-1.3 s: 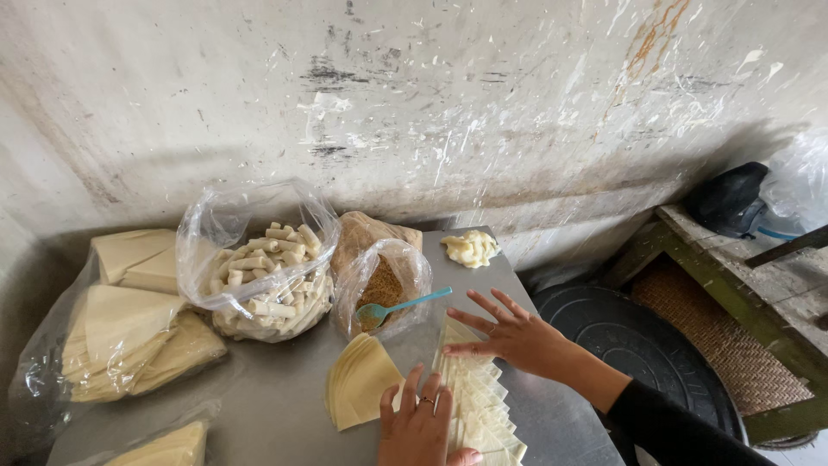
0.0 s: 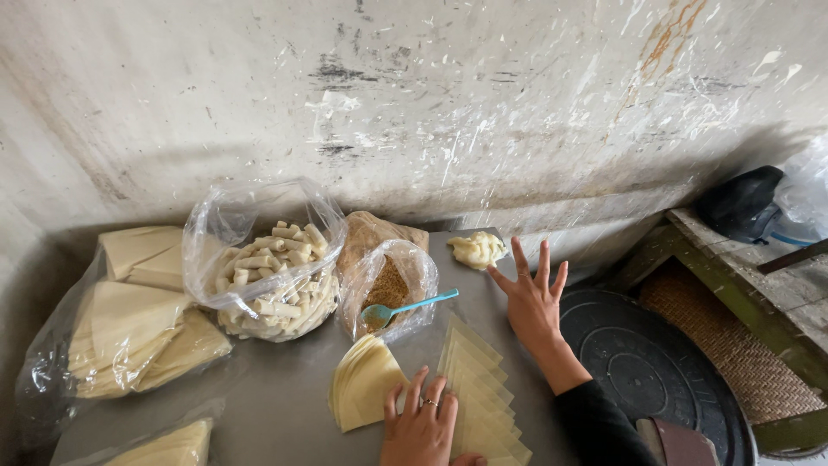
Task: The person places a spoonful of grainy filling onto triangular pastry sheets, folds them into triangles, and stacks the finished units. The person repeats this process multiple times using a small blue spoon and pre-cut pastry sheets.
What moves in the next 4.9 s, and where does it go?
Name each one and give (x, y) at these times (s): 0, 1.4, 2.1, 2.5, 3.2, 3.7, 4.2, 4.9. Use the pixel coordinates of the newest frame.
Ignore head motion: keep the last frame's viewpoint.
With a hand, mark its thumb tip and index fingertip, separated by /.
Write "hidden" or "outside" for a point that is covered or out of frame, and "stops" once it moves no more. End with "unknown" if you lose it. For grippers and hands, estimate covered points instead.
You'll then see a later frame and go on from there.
right hand: (526, 296)/(489, 268) (530, 400)/(473, 386) (513, 370)/(457, 381) (501, 337)/(447, 340) (521, 384)/(457, 357) (496, 325)/(442, 310) (518, 354)/(469, 322) (520, 337)/(468, 309)

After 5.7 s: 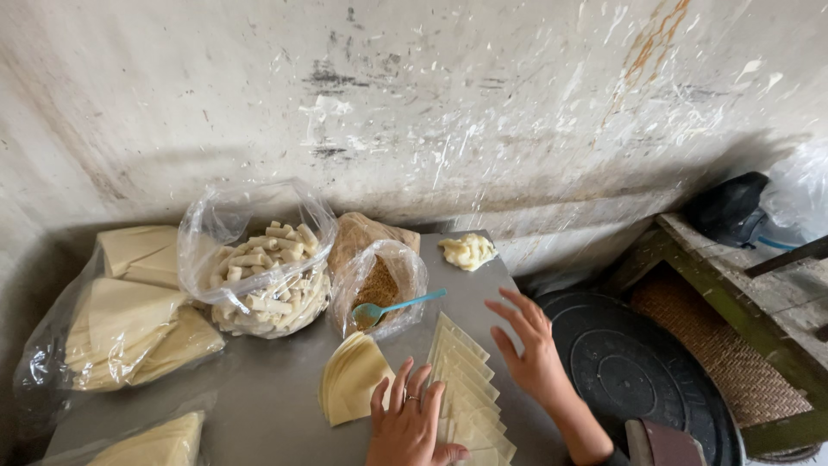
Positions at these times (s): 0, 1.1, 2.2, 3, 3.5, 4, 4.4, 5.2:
left hand: (469, 457)/(434, 383) (470, 454)/(459, 386) outside/(461, 399) outside/(452, 387) outside/(457, 389) outside/(460, 387) outside/(457, 391) outside/(466, 395)
right hand: (493, 334)/(489, 304) outside/(472, 460) (510, 465)/(502, 439) outside/(527, 454) outside outside outside/(518, 459) unknown

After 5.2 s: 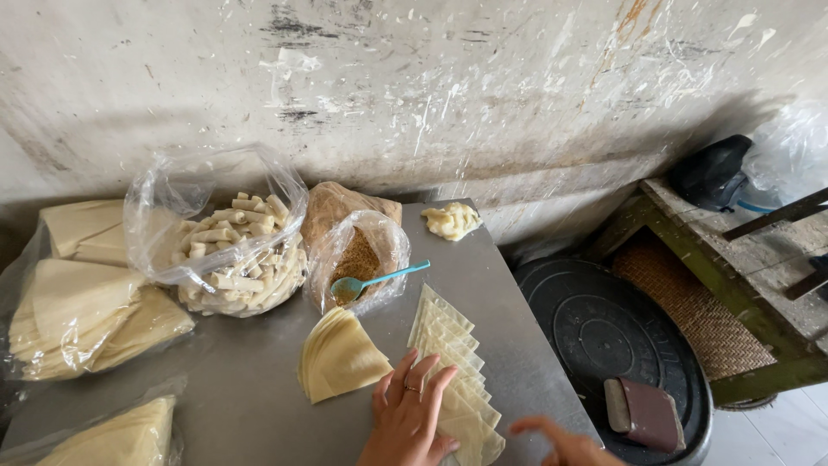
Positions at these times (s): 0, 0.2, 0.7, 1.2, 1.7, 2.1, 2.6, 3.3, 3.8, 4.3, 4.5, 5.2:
small blue plastic spoon: (378, 280) (378, 280) (374, 289) (384, 266) (356, 293) (379, 289) (388, 279) (386, 280) (387, 282) (387, 282) (389, 278) (397, 265)
left hand: (455, 448)/(450, 370) (460, 449)/(453, 383) (447, 433)/(434, 435) stops

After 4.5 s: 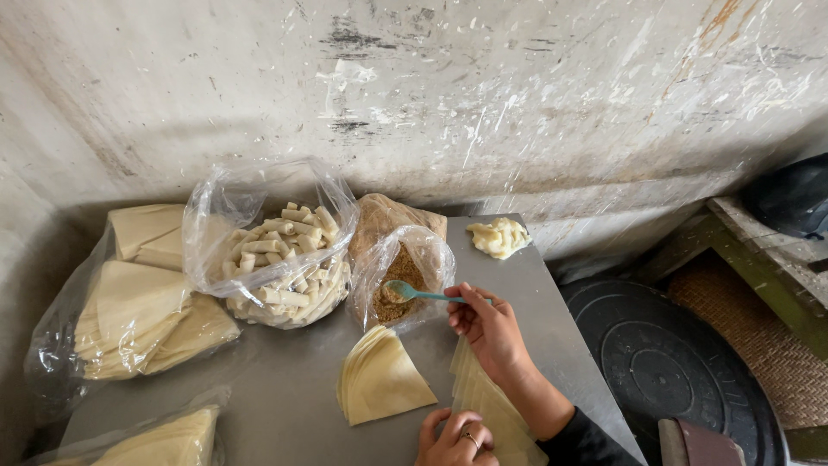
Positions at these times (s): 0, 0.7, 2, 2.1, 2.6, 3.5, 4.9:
small blue plastic spoon: (433, 295) (442, 281) (472, 267) (489, 284) (548, 461) outside (425, 302)
left hand: (489, 465)/(477, 465) outside/(478, 465) (490, 465)/outside outside outside outside outside
right hand: (470, 286)/(452, 295) (486, 277)/(464, 281) (527, 266)/(505, 275) (546, 284)/(524, 293) (594, 456)/(578, 465) outside (433, 312)/(426, 300)

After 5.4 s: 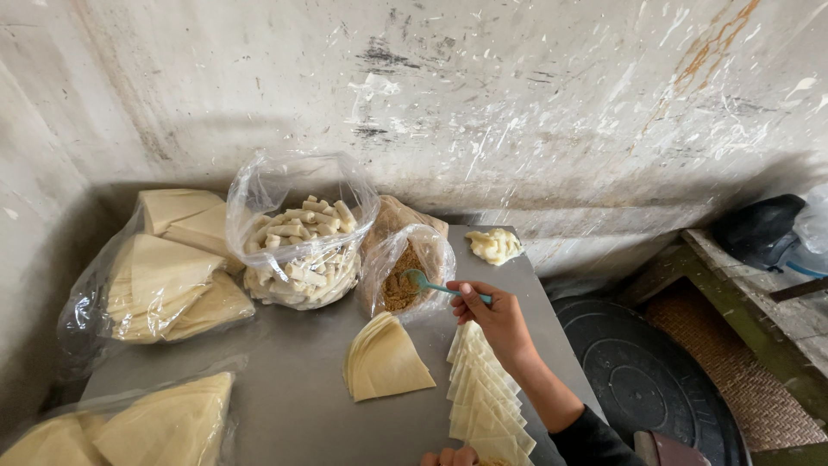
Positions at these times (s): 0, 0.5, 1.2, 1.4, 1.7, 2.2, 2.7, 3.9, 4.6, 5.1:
small blue plastic spoon: (445, 290) (542, 419) outside outside outside (569, 453) (435, 291) (433, 308) stops
triangular pastry sheet: (494, 452) (494, 452) (494, 452) (494, 452) (494, 452) (494, 452) (494, 452) (497, 453) outside outside
right hand: (465, 287)/(449, 287) (585, 422)/(562, 421) outside outside outside (619, 457)/(593, 456) (454, 308)/(445, 293) outside outside (517, 462)/(517, 452)

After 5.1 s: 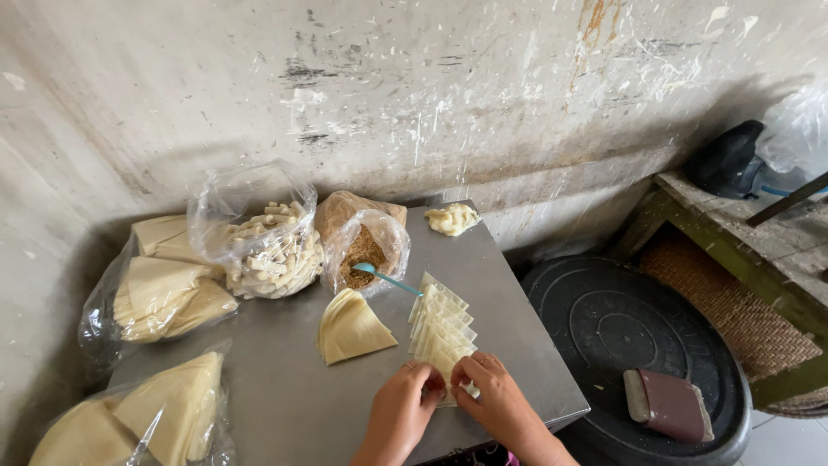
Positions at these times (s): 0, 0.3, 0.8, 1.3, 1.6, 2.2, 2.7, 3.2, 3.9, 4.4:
triangular pastry sheet: (448, 383) (444, 387) (440, 384) (437, 386) (434, 389) (428, 371) (433, 347) (352, 212) hidden hidden
left hand: (440, 391)/(436, 384) (443, 406)/(436, 394) (441, 391)/(431, 389) (436, 384)/(423, 384) (435, 386)/(423, 387) (430, 372)/(409, 360) (429, 387)/(407, 371) (430, 389)/(412, 388) (430, 386)/(414, 388) (431, 388)/(415, 381)
right hand: (455, 390)/(455, 381) (466, 400)/(456, 385) (454, 380)/(454, 378) (448, 376)/(462, 372) (450, 388)/(450, 380) (475, 395)/(444, 364) (450, 354)/(437, 334) (395, 233)/(401, 223) (386, 285)/(381, 269) (379, 276)/(373, 267)

